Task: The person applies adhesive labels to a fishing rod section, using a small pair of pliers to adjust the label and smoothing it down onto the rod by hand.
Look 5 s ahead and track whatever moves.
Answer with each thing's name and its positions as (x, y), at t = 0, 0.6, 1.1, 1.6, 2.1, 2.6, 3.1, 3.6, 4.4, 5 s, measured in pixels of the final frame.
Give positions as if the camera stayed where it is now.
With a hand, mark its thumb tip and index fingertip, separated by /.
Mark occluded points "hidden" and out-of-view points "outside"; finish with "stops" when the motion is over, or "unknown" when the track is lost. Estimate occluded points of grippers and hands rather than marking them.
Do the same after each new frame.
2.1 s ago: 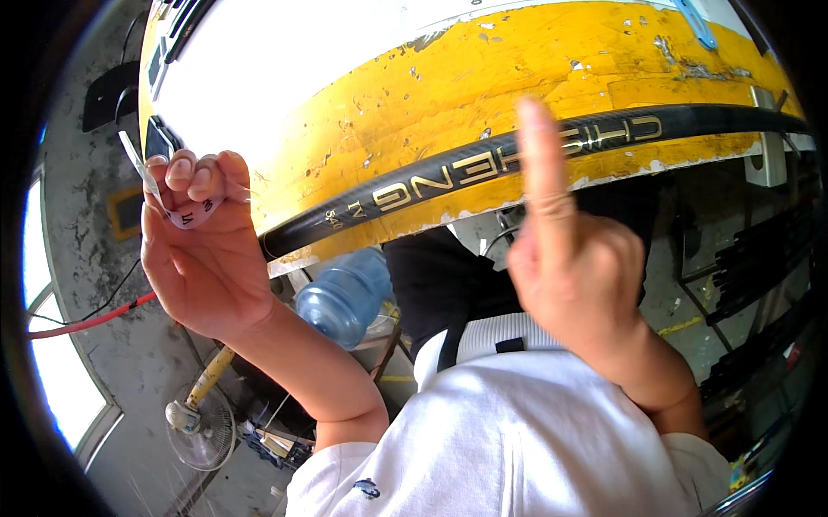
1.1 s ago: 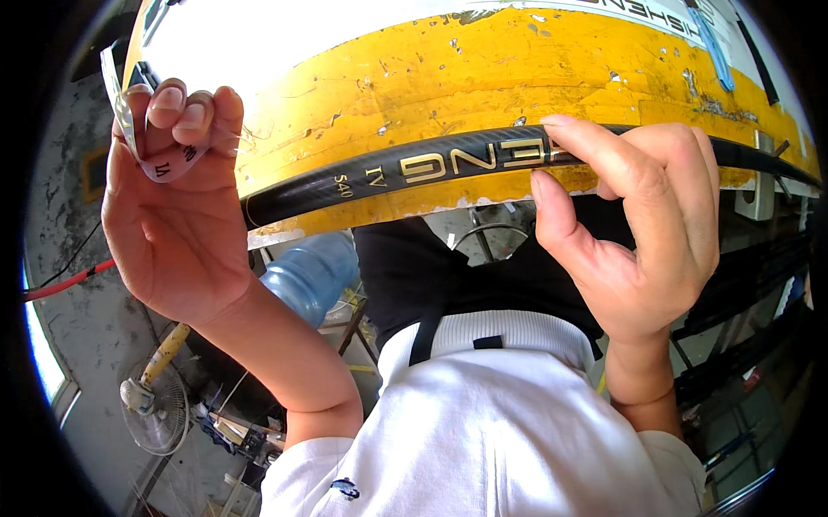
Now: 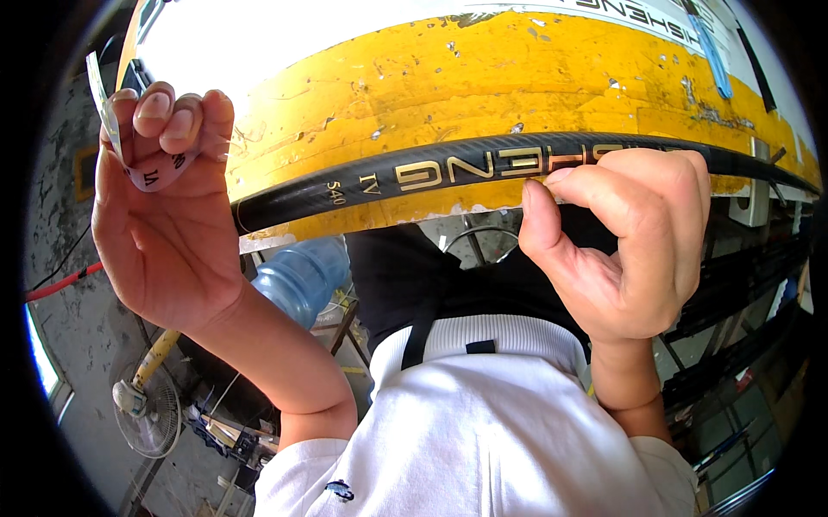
small blue-handled snip pliers: (712, 54) (712, 54) (712, 54) (712, 54) (705, 34) hidden (623, 279) (545, 259) (533, 242) (528, 239)
clear adhesive label strip with gold lettering: (146, 178) (148, 174) (144, 177) (149, 181) (164, 167) (159, 178) (152, 172) (121, 174) (93, 163) (85, 170)
left hand: (91, 199)/(111, 115) (100, 190)/(115, 113) (111, 173)/(118, 124) (118, 184)/(130, 127) (128, 166)/(142, 118) (126, 168)/(138, 115) (118, 183)/(129, 111) (131, 201)/(112, 150) (137, 213)/(110, 179) (109, 225)/(104, 181)
right hand: (554, 178)/(577, 174) (563, 171)/(571, 167) (562, 182)/(585, 177) (772, 116)/(771, 106) (706, 53)/(720, 47) unknown

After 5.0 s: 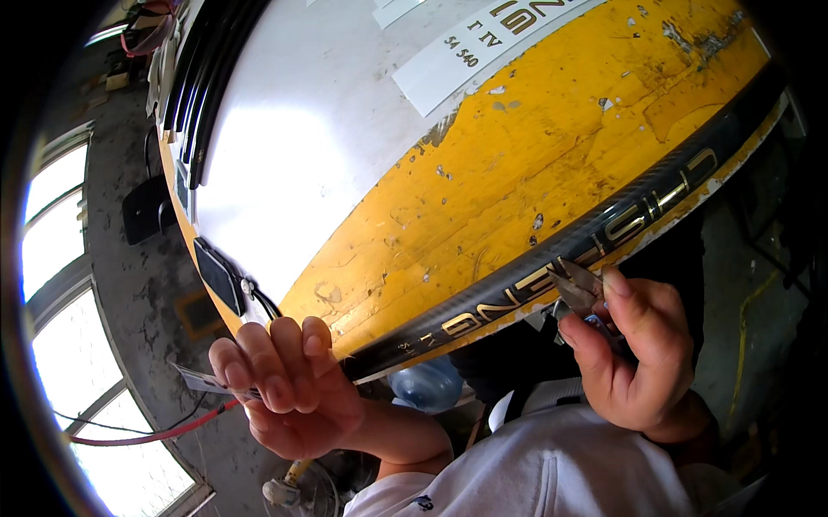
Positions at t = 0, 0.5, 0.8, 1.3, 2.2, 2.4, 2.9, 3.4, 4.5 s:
small blue-handled snip pliers: (593, 308) (595, 310) (596, 311) (598, 312) (551, 354) (561, 388) (566, 359) (571, 351) hidden
clear adhesive label strip with gold lettering: (213, 384) (212, 387) (211, 389) (211, 392) (211, 396) (217, 393) (216, 376) (242, 362) (269, 374)
left hand: (250, 414)/(231, 383) (247, 415)/(231, 387) (263, 407)/(236, 392) (264, 410)/(233, 398) (251, 420)/(234, 397) (255, 419)/(238, 396) (245, 405)/(235, 378) (241, 379)/(229, 345) (254, 381)/(237, 350)
right hand: (552, 321)/(608, 266) (565, 326)/(613, 270) (566, 327)/(616, 275) (567, 334)/(617, 281) (546, 357)/(574, 327) (521, 405)/(579, 317) (541, 368)/(555, 259) (601, 324)/(556, 237) unknown

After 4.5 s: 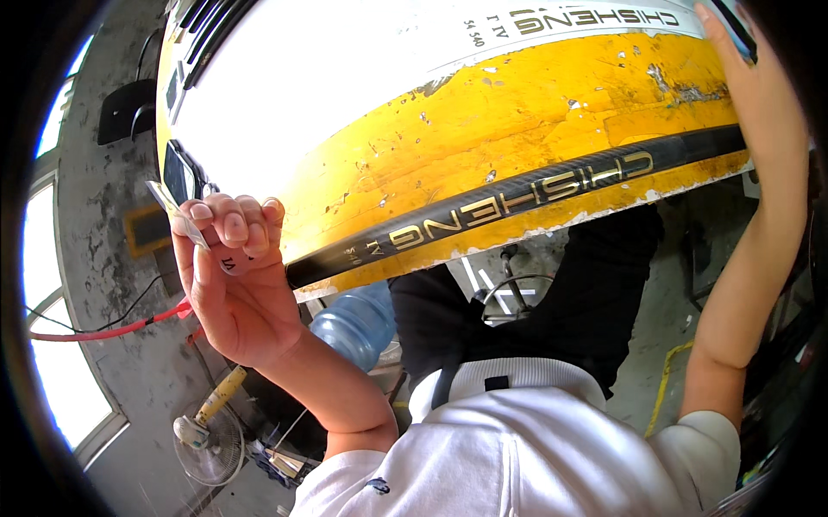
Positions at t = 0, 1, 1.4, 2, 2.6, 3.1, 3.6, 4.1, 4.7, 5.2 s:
small blue-handled snip pliers: (731, 28) outside stops
clear adhesive label strip with gold lettering: (217, 256) (426, 450) (463, 503) (455, 470) (476, 307) (421, 238) (433, 232) (432, 234) (431, 234) (427, 239)
left hand: (201, 260)/(195, 225) (385, 504)/(389, 428) (450, 512)/(456, 477) (406, 454)/(406, 439) (394, 332)/(386, 334) (359, 264)/(354, 290) (367, 260)/(356, 289) (367, 262)/(355, 288) (366, 259)/(355, 290) (357, 261)/(349, 289)
right hand: (675, 79)/outside outside/(543, 339) outside (523, 501)/(537, 503) (582, 286)/(597, 295) (524, 207)/(531, 219) (534, 205)/(532, 212) (534, 208)/(533, 215) (536, 210)/(534, 216) (537, 214)/(533, 220)

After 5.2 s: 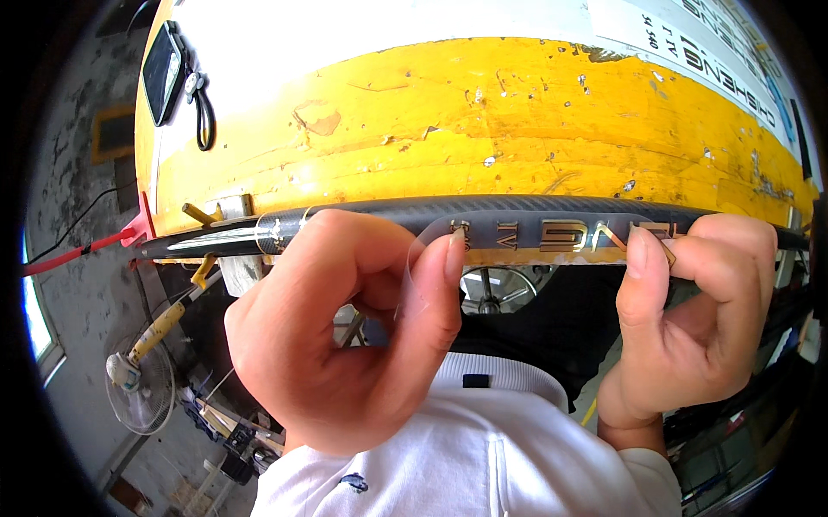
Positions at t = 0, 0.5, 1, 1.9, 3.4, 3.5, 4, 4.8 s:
clear adhesive label strip with gold lettering: (552, 235) (552, 237) (551, 235) (550, 236) (551, 234) (550, 232) (529, 231) (529, 227)
left hand: (447, 239)/(413, 275) (441, 242)/(410, 271) (443, 242)/(408, 271) (441, 243)/(409, 271) (445, 239)/(409, 274) (443, 237)/(405, 271) (424, 240)/(395, 269) (420, 237)/(399, 274)
right hand: (648, 243)/(666, 255) (645, 244)/(669, 259) (641, 244)/(668, 261) (639, 244)/(668, 262) (643, 237)/(676, 261) (643, 238)/(680, 253) (640, 326)/(670, 296) (544, 302)/(534, 215)

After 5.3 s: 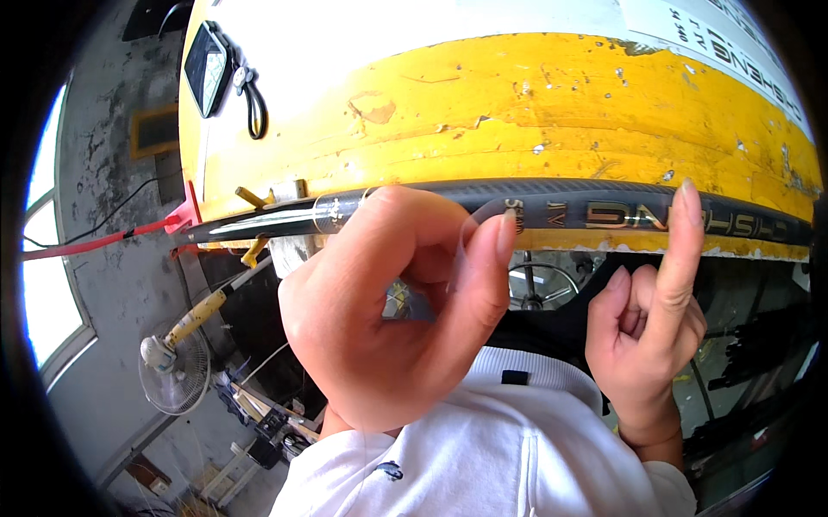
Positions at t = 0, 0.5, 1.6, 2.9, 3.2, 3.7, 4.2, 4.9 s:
black fishing rod section with gold lettering: (660, 204) (660, 204) (660, 204) (660, 204) (660, 204) (660, 204) (660, 204) (688, 252)
clear adhesive label strip with gold lettering: (598, 213) (620, 212) (623, 214) (619, 211) (604, 205) (574, 208) (598, 209) (581, 259)
left hand: (497, 218)/(469, 246) (490, 217)/(468, 250) (489, 213)/(464, 255) (490, 208)/(461, 251) (483, 214)/(459, 254) (376, 207)/(390, 228) (343, 198)/(379, 225) (405, 265)/(354, 219)
right hand: (635, 271)/(690, 191) (645, 271)/(706, 195) (646, 270)/(705, 194) (573, 267)/(583, 187) (605, 273)/(620, 189) (577, 272)/(598, 186) (643, 265)/(683, 171) (770, 258)/(807, 232)

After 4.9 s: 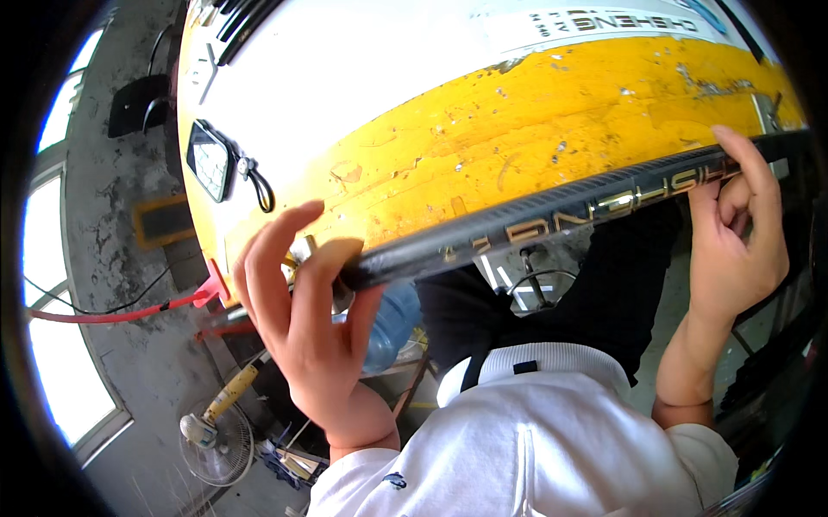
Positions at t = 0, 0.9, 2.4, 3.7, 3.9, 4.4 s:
black fishing rod section with gold lettering: (621, 198) (740, 324) (701, 350) (703, 375) (701, 367) (708, 361)
clear adhesive label strip with gold lettering: (517, 234) (612, 396) (558, 429) (560, 446) (576, 427) (581, 421)
left hand: (391, 275)/(346, 247) (539, 453)/(534, 426) (504, 446)/(493, 430) (504, 447)/(493, 432) (512, 441)/(502, 433) (525, 437)/(516, 431)
right hand: (703, 165)/(716, 117) (677, 456)/(677, 430) (685, 447)/(701, 439) unknown

